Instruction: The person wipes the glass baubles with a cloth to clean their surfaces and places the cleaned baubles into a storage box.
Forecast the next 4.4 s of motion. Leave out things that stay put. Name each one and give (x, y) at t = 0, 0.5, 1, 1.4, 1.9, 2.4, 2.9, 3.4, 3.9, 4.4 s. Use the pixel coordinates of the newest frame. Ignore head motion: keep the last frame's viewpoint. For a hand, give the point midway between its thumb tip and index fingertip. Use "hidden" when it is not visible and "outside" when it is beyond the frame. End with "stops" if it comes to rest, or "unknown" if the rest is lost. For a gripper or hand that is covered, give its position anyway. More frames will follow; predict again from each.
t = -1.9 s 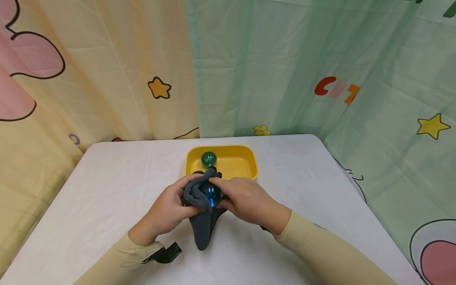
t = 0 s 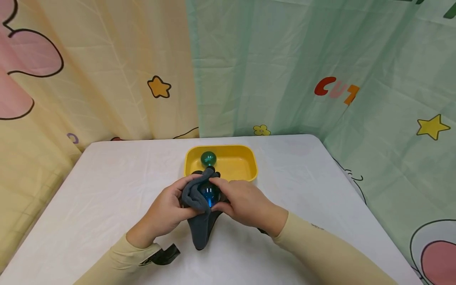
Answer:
blue glass ball: (209, 194) (210, 193) (210, 194) (209, 193) (209, 195) (208, 196) (208, 187) (230, 159) (230, 153) (226, 158)
dark gray cloth: (197, 206) (198, 205) (197, 207) (197, 207) (197, 208) (195, 207) (189, 204) (142, 181) (163, 206) (160, 206)
left hand: (203, 193) (202, 193) (203, 194) (202, 193) (201, 195) (198, 193) (187, 188) (143, 179) (168, 211) (174, 210)
right hand: (209, 196) (208, 196) (210, 197) (207, 197) (208, 200) (203, 196) (207, 186) (226, 161) (227, 156) (224, 159)

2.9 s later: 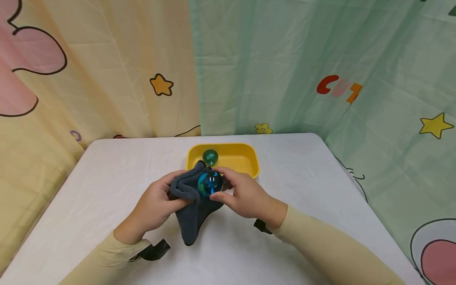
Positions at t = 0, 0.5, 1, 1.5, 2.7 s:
blue glass ball: (210, 184) (232, 157) (232, 151) (228, 156) (227, 164)
dark gray cloth: (191, 201) (145, 179) (165, 204) (162, 204) hidden
left hand: (190, 186) (146, 177) (170, 208) (176, 207) unknown
right hand: (209, 184) (228, 159) (229, 154) (226, 157) (224, 165)

